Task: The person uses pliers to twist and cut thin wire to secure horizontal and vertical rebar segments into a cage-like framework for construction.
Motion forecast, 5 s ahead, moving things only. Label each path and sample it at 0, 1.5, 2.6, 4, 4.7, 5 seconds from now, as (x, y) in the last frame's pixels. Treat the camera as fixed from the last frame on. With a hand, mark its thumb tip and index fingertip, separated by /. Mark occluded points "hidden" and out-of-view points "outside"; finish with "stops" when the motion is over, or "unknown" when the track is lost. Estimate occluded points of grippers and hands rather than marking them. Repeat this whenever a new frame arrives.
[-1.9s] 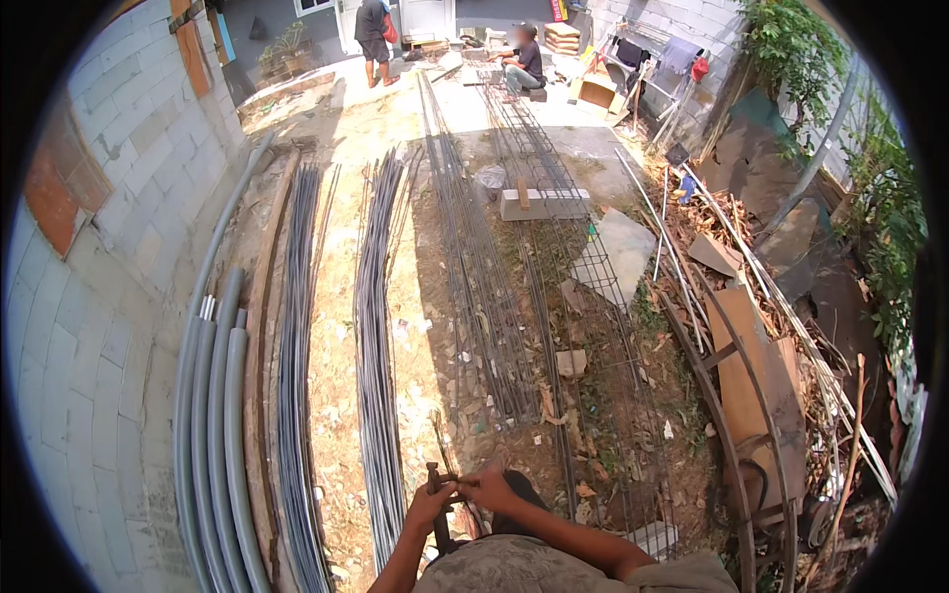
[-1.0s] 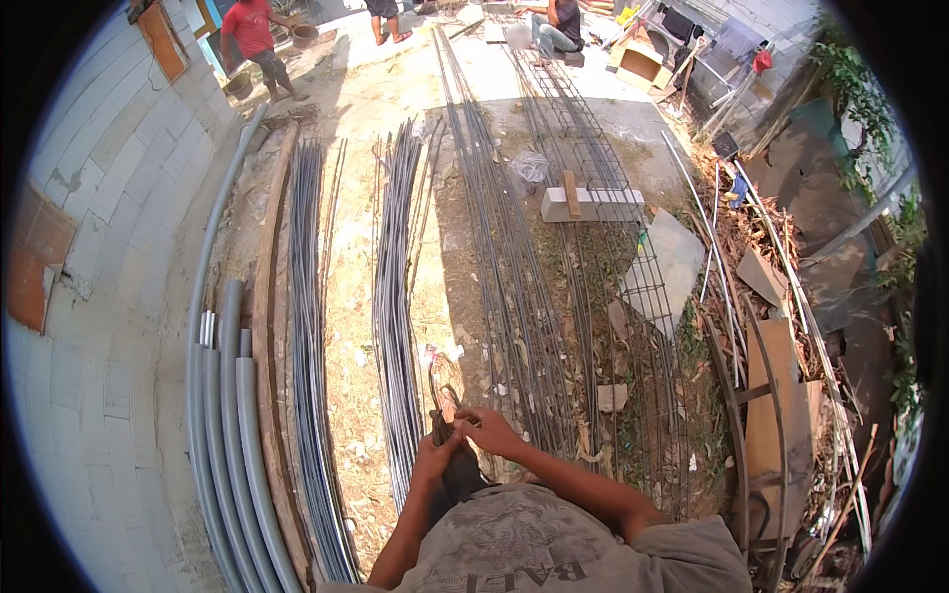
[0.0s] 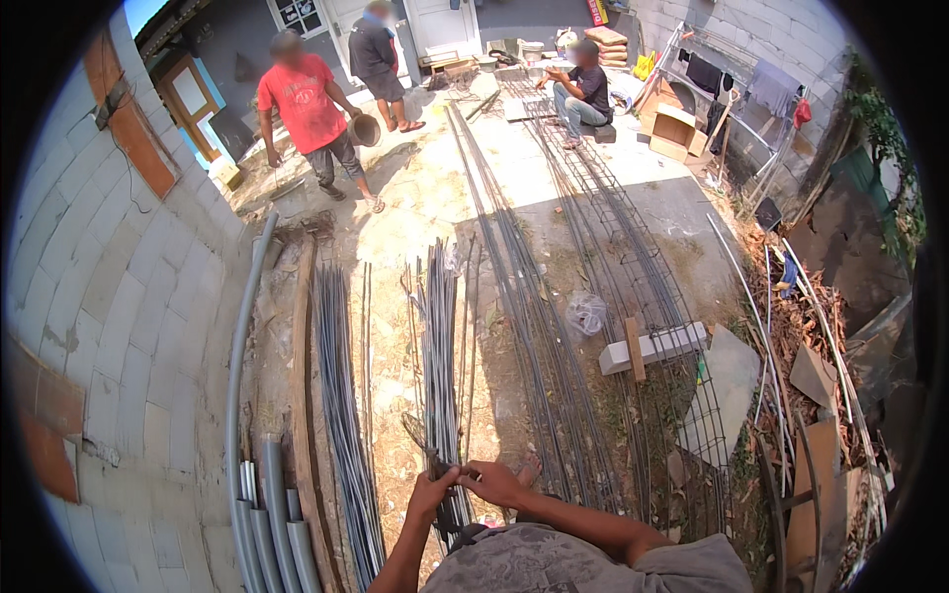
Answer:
metal pincer pliers: (439, 485) (490, 212) (492, 121) (458, 108) (457, 78) (462, 68)
coil of thin wire: (420, 443) (508, 191) (504, 109) (463, 104) (468, 79) (476, 69)
left hand: (455, 468)/(458, 470) (504, 205)/(505, 213) (502, 117)/(503, 123) (462, 106)/(462, 109) (462, 78)/(462, 80) (468, 67)/(468, 70)
right hand: (460, 478)/(465, 470) (508, 198)/(505, 208) (507, 109)/(508, 117) outside (543, 77)/(543, 81) (544, 87)/(543, 92)

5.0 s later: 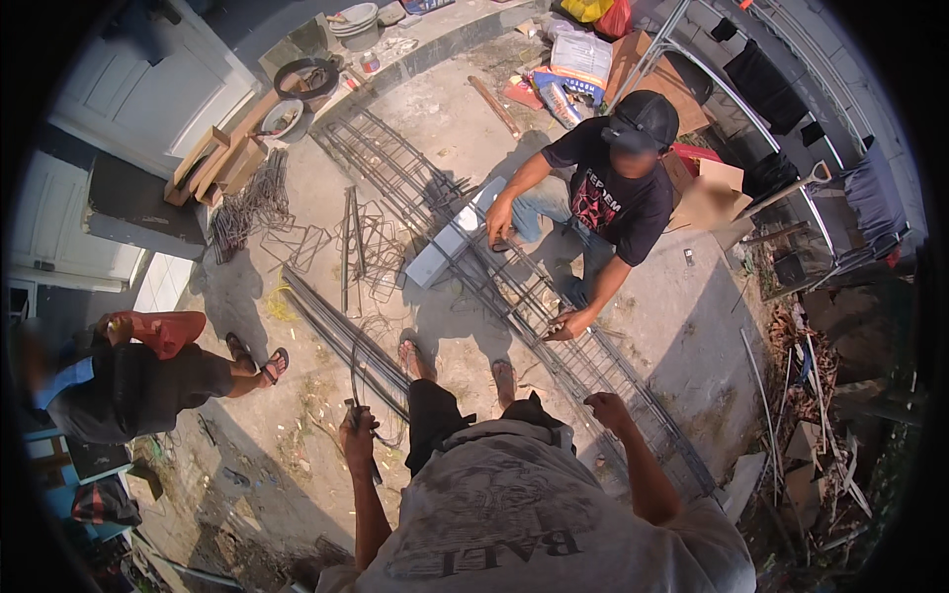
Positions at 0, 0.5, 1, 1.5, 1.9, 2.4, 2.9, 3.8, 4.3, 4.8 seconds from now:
metal pincer pliers: (360, 434) (322, 299) (419, 292) (406, 314) (363, 272) (311, 264) (318, 259) (330, 249) (413, 280) (429, 285)
coil of thin wire: (377, 385) (334, 249) (418, 247) (449, 270) (428, 320) (456, 423) (429, 426) (505, 443) (479, 379) (472, 377)
left hand: (365, 412)/(367, 410) (337, 279)/(340, 282) (438, 285)/(439, 293) (426, 321)/(427, 326) (381, 285)/(388, 289) (316, 281)/(311, 272) (316, 283)/(317, 282) (353, 252)/(342, 254) (429, 273)/(426, 280) (447, 284)/(448, 290)
right hand: (591, 397)/(587, 402) (516, 401)/(512, 404) (424, 336)/(444, 334) (416, 339)/(426, 338) (418, 345)/(425, 345) (426, 425)/(436, 434) (431, 442)/(435, 447) (491, 463)/(492, 468) (444, 380)/(446, 384) (491, 403)/(496, 405)

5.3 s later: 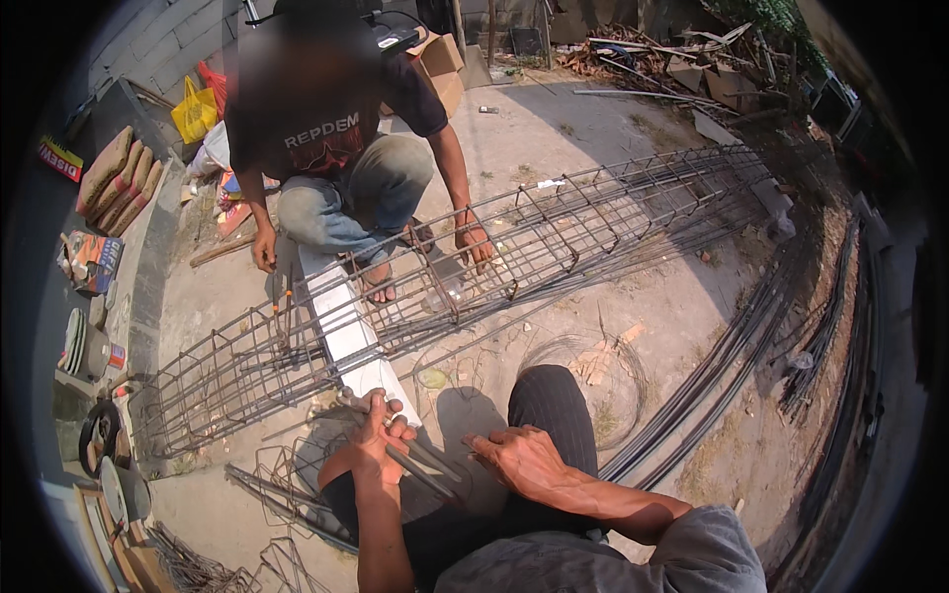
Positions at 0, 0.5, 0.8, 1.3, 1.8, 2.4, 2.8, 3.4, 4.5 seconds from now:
metal pincer pliers: (408, 449) hidden hidden hidden (324, 429) (421, 427) (443, 415) (443, 421) (402, 424)
left hand: (374, 396)/(379, 393) (353, 405)/(355, 398) (344, 415)/(348, 405) (302, 427)/(307, 412) (311, 384)/(313, 365) (436, 402)/(434, 408) (468, 410)/(467, 412) (468, 412)/(467, 416) (405, 390)/(408, 387)
right hand: (492, 455)/(481, 444) (620, 384)/(605, 371) (665, 355)/(659, 343) (597, 378)/(587, 364) (374, 435)/(379, 418) (438, 370)/(432, 344) (455, 363)/(451, 348) (463, 367)/(459, 340) (426, 395)/(409, 400)

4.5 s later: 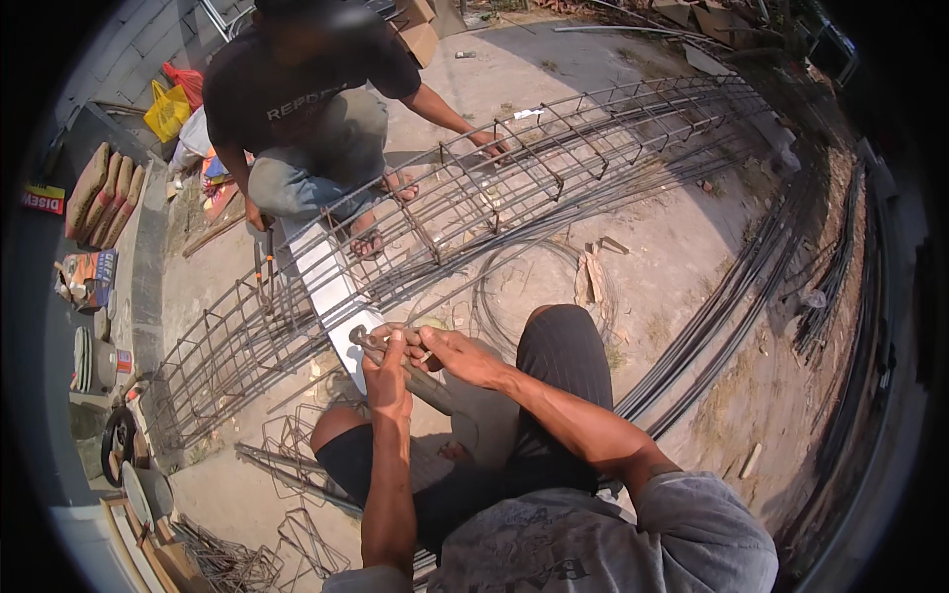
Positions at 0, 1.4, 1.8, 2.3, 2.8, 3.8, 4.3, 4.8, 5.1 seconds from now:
metal pincer pliers: (400, 368) (281, 385) (300, 383) (265, 410) (279, 408) (313, 401) (328, 367) (368, 358) (368, 353)
strand of thin tie wire: (420, 332) (511, 367) (400, 401) hidden hidden hidden (357, 282) (401, 277) (421, 275)
left hand: (402, 331)/(406, 329) (236, 345)/(240, 336) (260, 335)/(263, 330) (218, 363)/(229, 370) (185, 400)/(195, 402) (256, 358)/(248, 363) (319, 326)/(320, 303) (432, 353)/(419, 332) (423, 355)/(412, 328)
right hand: (422, 335)/(407, 342) (545, 276)/(543, 275) (411, 402)/(410, 275) (434, 399)/(434, 397) (469, 429)/(475, 418) (413, 418)/(393, 344) (409, 250)/(398, 229) (527, 217)/(514, 201) (508, 221)/(500, 195)

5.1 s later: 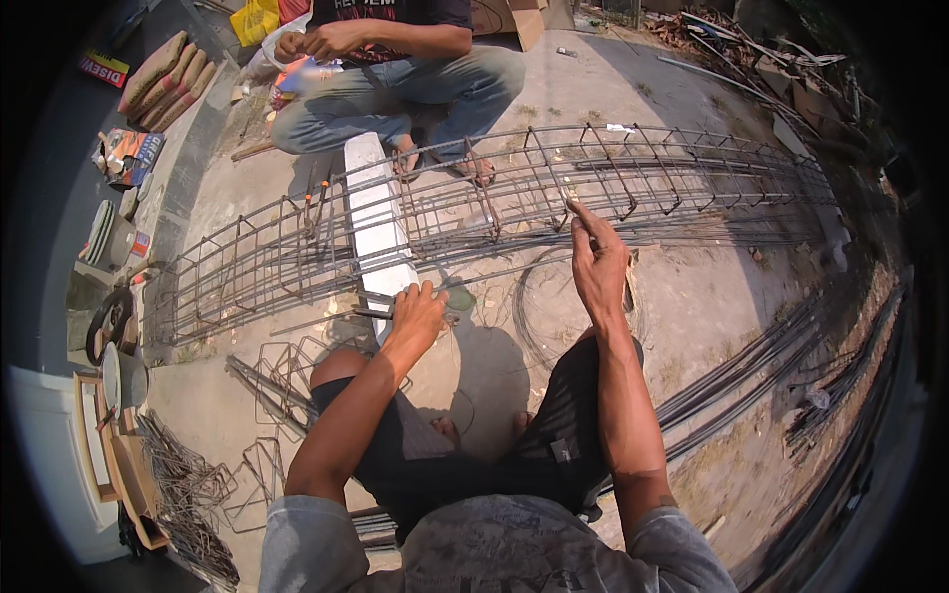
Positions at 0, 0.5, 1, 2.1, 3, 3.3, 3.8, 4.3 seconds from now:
metal pincer pliers: (397, 308) (391, 308) (379, 312) stops
strand of thin tie wire: (478, 248) (499, 254) (504, 219) (494, 226) (498, 241) (502, 234) (499, 238) (479, 248)
left hand: (447, 326)/(444, 297) (416, 323)/(422, 299) (480, 233)/(469, 225) (504, 227)/(494, 235) (497, 225)/(493, 235) (502, 224)/(498, 229) (502, 231)/(497, 234) (498, 227)/(492, 233)
right hand: (580, 224)/(580, 197) (566, 229)/(562, 211) (542, 209)/(535, 201) (504, 223)/(506, 210) (505, 238)/(498, 245) (506, 233)/(507, 244) (507, 245)/(513, 244) (476, 280)/(477, 256)

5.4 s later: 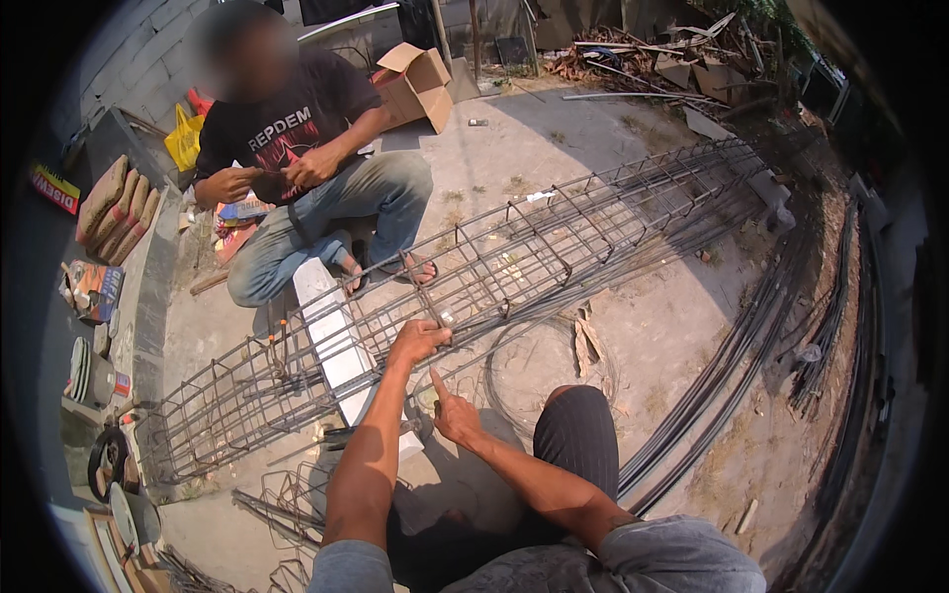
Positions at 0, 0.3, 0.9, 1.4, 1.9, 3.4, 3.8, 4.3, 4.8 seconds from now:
strand of thin tie wire: (439, 356) (455, 355) hidden hidden (456, 336) (455, 340) (469, 360) (494, 343) hidden
left hand: (450, 330)/(445, 339) (456, 330)/(445, 329) (451, 327)/(437, 317) (436, 320)/(447, 318) (452, 334)/(446, 330) (443, 327)/(437, 336) (445, 336)/(440, 345) (461, 324)/(454, 334) (469, 316)/(462, 324)
right hand: (438, 411)/(436, 372) (459, 379)/(458, 372) (395, 334)/(397, 324) (396, 350)/(420, 360) (457, 332)/(471, 329) (460, 342)/(479, 354) (494, 371)/(483, 372) (545, 357)/(536, 353) (433, 436)/(446, 402)

